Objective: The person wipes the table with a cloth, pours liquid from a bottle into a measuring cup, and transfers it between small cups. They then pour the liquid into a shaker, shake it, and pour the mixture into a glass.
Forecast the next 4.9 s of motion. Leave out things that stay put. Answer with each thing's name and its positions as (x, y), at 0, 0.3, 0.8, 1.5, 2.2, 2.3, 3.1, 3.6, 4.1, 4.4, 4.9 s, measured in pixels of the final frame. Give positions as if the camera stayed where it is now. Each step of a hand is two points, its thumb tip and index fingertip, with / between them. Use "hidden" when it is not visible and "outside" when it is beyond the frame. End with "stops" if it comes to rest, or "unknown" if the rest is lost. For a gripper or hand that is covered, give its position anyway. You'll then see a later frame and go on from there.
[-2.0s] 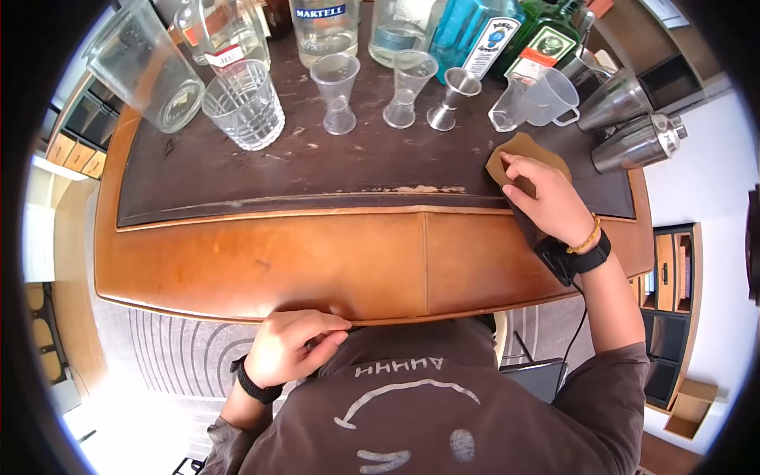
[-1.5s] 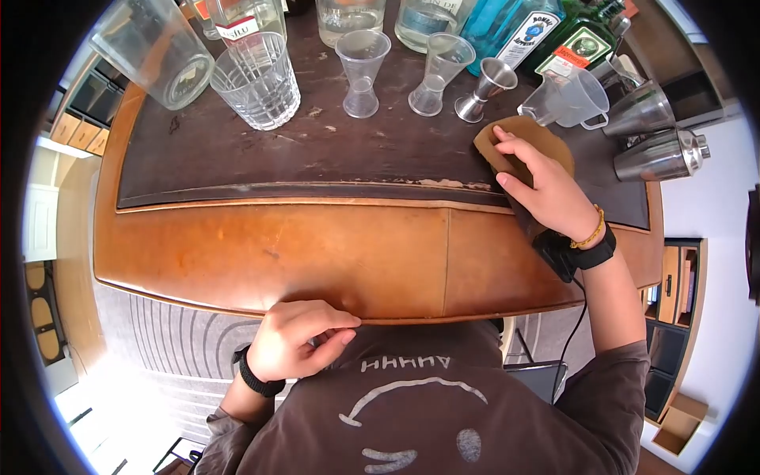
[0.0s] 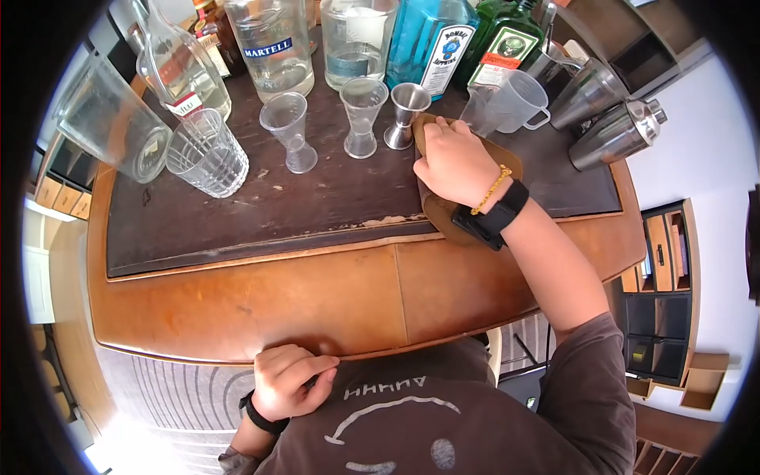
brown cloth: (449, 196) (455, 222) (518, 257) (636, 238) (624, 243) (624, 240) (624, 228) (637, 244) stops
translucent plastic measuring cup with handle: (518, 103) (518, 103) (518, 103) (518, 103) (518, 103) (518, 103) (518, 103) (518, 103) (536, 111) (541, 121) (544, 125)
left hand: (329, 367)/(333, 362) (330, 365)/(333, 364) (330, 364)/(332, 365) (326, 357)/(329, 359) (341, 359)/(339, 351) (345, 360)/(341, 353) (334, 363)/(336, 365) (376, 312)/(386, 303) (377, 190)/(385, 184) (379, 194)/(381, 189) (389, 201)/(385, 199)
right hand: (418, 163)/(433, 138) (429, 187)/(438, 163) (485, 269)/(499, 232) (625, 249)/(627, 236) (622, 242)/(633, 239) (622, 241)/(627, 227) (623, 219)/(626, 200) (538, 115)/(543, 107) (552, 133)/(554, 132) (560, 143)/(563, 147) (535, 98)/(525, 98)

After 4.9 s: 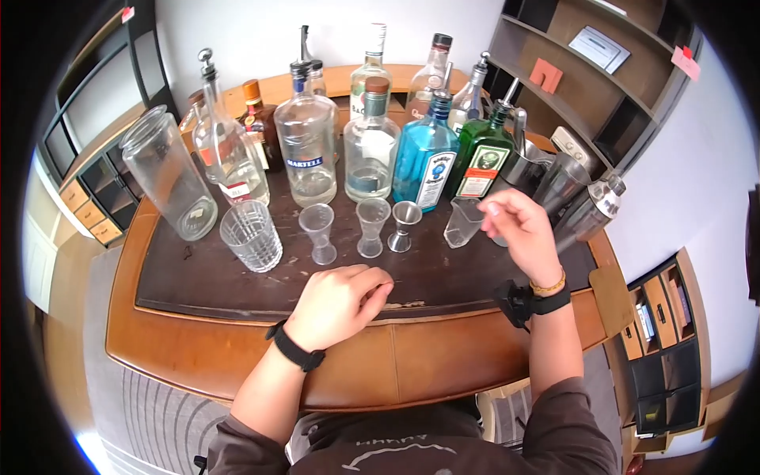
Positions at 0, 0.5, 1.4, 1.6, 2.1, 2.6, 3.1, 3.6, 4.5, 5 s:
clear Martell bottle with pour spout: (308, 150) (308, 150) (288, 92) (339, 89) (570, 316) (575, 316) (575, 314) (616, 338) (518, 322) (478, 305)
left hand: (387, 287)/(384, 286) (389, 290)/(386, 286) (395, 303)/(391, 300) (393, 302)/(390, 298) (389, 299)/(389, 293) (398, 300)/(396, 296) (396, 297)/(394, 292) (395, 297)/(393, 293) (394, 300)/(390, 297) (399, 304)/(398, 299)
right hand: (491, 208)/(484, 209) (292, 139)/(320, 108) (265, 59)/(324, 10) (388, 26)/outside (573, 312)/(626, 275) (543, 345)/(603, 307) (531, 352)/(592, 308) (618, 396)/(612, 306) (564, 350)/(493, 312) (524, 338)/(472, 288)

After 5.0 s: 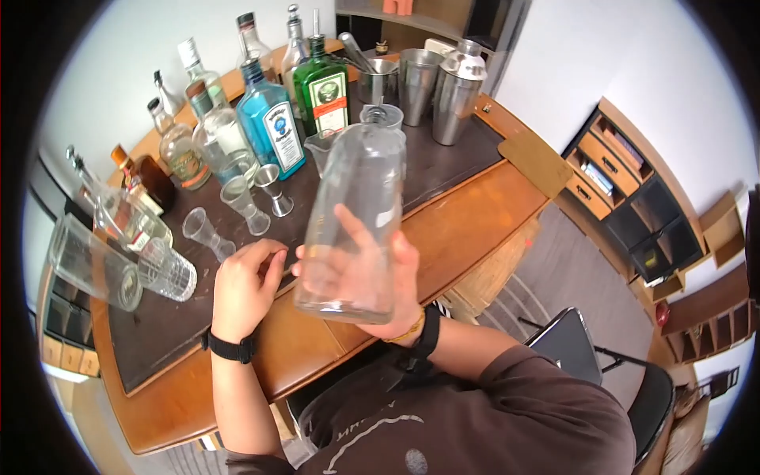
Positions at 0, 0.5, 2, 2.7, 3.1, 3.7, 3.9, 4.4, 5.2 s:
clear Martell bottle with pour spout: (354, 220) (317, 200) (271, 167) (284, 160) (281, 160) (286, 156) stops
left hand: (281, 257)/(280, 253) (271, 259)/(264, 242) (226, 238)/(164, 181) (238, 218)/(186, 169) (222, 220)/(178, 167) (234, 210)/(180, 157) (234, 210)/(179, 157) (235, 206)/(181, 152) (240, 201)/(182, 146)
right hand: (403, 225)/(333, 206) (342, 220)/(313, 185) (323, 130)/(305, 123) (336, 129)/(312, 126) (339, 129)/(312, 126) (344, 126)/(315, 128) (340, 127)/(313, 128) (346, 126)/(315, 125) (348, 126)/(314, 126)

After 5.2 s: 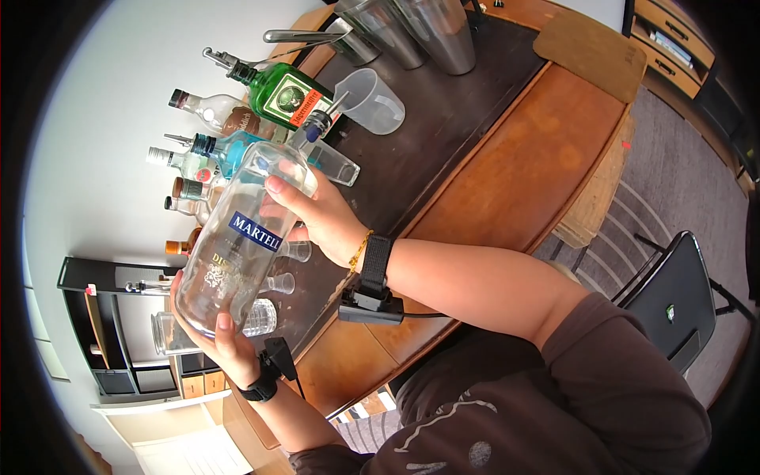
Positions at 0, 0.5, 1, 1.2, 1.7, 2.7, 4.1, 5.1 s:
clear Martell bottle with pour spout: (246, 230) (245, 231) (245, 229) (247, 224) (252, 208) (255, 191) (256, 201) (261, 222)
left hand: (218, 316)/(176, 274) (217, 316)/(175, 275) (218, 314)/(176, 273) (220, 307)/(175, 269) (221, 288)/(178, 256) (217, 262)/(175, 232) (220, 276)/(183, 245) (246, 302)/(202, 274)
right hand: (270, 178)/(273, 165) (269, 179)/(272, 171) (270, 176)/(272, 169) (273, 168)/(276, 165) (284, 149)/(281, 154) (295, 133)/(288, 140) (290, 138)/(289, 149) (268, 163)/(283, 155)

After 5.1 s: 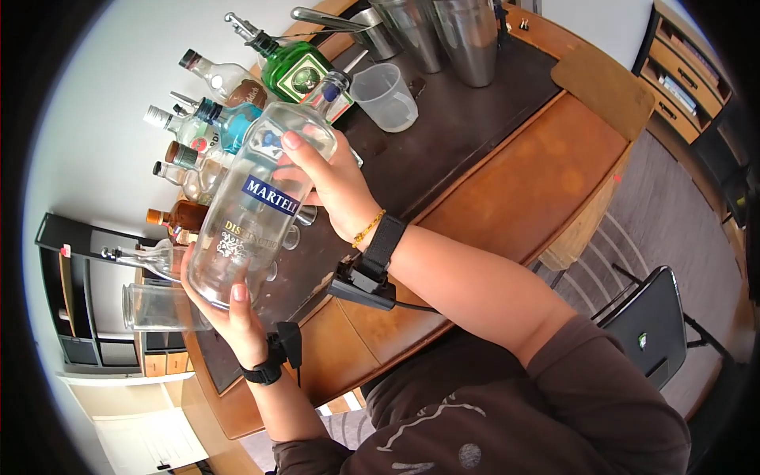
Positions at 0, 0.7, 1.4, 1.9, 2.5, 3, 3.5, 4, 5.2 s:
brown cloth: (603, 91) (603, 91) (603, 91) (603, 91) (603, 91) (602, 83) (599, 87) (586, 86) (449, 97)
clear Martell bottle with pour spout: (261, 199) (218, 222) (182, 222) (206, 216) stops
left hand: (236, 283)/(187, 248) (244, 311)/(183, 282) (186, 316)/(170, 317) (246, 285)/(242, 280) (269, 283)/(265, 273) (267, 275)/(268, 267) stops
right hand: (285, 137)/(295, 134) (183, 166)/(192, 139) (157, 242)/(153, 179) (178, 226)/(182, 170) (513, 29)/(523, 35) (626, 102)/(636, 99) (624, 91)/(629, 89) (603, 90)/(607, 89) (459, 65)/(460, 60)

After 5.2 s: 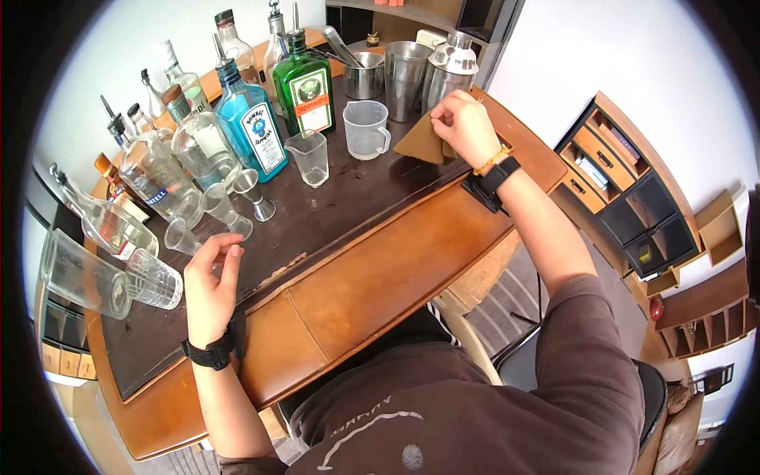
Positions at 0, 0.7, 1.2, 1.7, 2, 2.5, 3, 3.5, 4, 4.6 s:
brown cloth: (427, 140) (394, 114) (394, 133) (390, 134) (389, 135) (390, 136) (387, 130) stops
translucent plastic measuring cup with handle: (366, 129) (366, 129) (366, 129) (366, 129) (366, 129) (366, 129) (366, 129) (368, 130) (377, 94) (385, 106)
right hand: (437, 120)/(440, 117) (396, 88)/(396, 84) (391, 118)/(390, 118) (390, 128)/(382, 128) (396, 133)/(383, 125) (393, 132)/(384, 130) (390, 119)/(391, 123) (383, 128)/(387, 151) (389, 92)/(394, 115) (391, 108)/(398, 130)

